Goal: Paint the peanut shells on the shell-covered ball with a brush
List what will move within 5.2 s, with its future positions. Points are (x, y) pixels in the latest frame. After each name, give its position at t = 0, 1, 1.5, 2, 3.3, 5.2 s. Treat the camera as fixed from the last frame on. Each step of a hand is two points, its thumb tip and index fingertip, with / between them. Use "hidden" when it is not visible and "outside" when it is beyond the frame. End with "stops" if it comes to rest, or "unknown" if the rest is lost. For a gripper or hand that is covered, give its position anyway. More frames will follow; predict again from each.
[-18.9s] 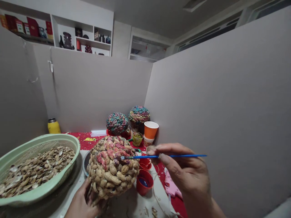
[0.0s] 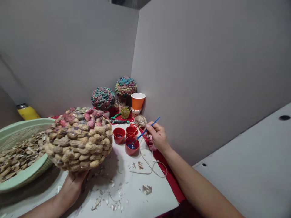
blue paintbrush: (147, 130) (142, 131) (144, 129) (152, 125) (139, 120) (146, 131)
right hand: (145, 124)/(144, 130) (141, 125)/(140, 131) (142, 122)/(143, 128) (153, 119)/(152, 123) (131, 120)/(127, 121) (131, 134)/(128, 130)

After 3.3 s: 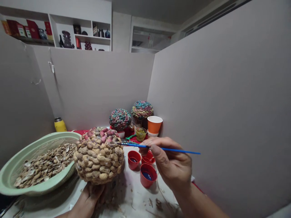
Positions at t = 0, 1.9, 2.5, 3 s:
blue paintbrush: (159, 148) (166, 161) (165, 168) (167, 167)
left hand: (103, 181)/(101, 196) (104, 183)/(107, 183) (104, 189)/(107, 180) (102, 181)/(108, 177)
right hand: (151, 147)/(148, 148) (151, 161)/(150, 158) (146, 163)/(141, 158) (147, 162)/(143, 156)

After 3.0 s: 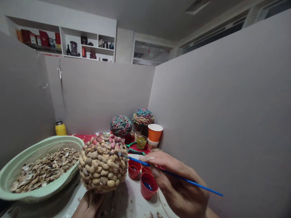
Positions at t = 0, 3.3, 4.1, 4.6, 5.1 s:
blue paintbrush: (170, 174) (166, 150) (148, 154) (148, 167) (151, 179)
right hand: (151, 169)/(148, 162) (169, 149)/(171, 148) (143, 154)/(144, 153) (141, 167)/(138, 165) (142, 179)/(137, 176)

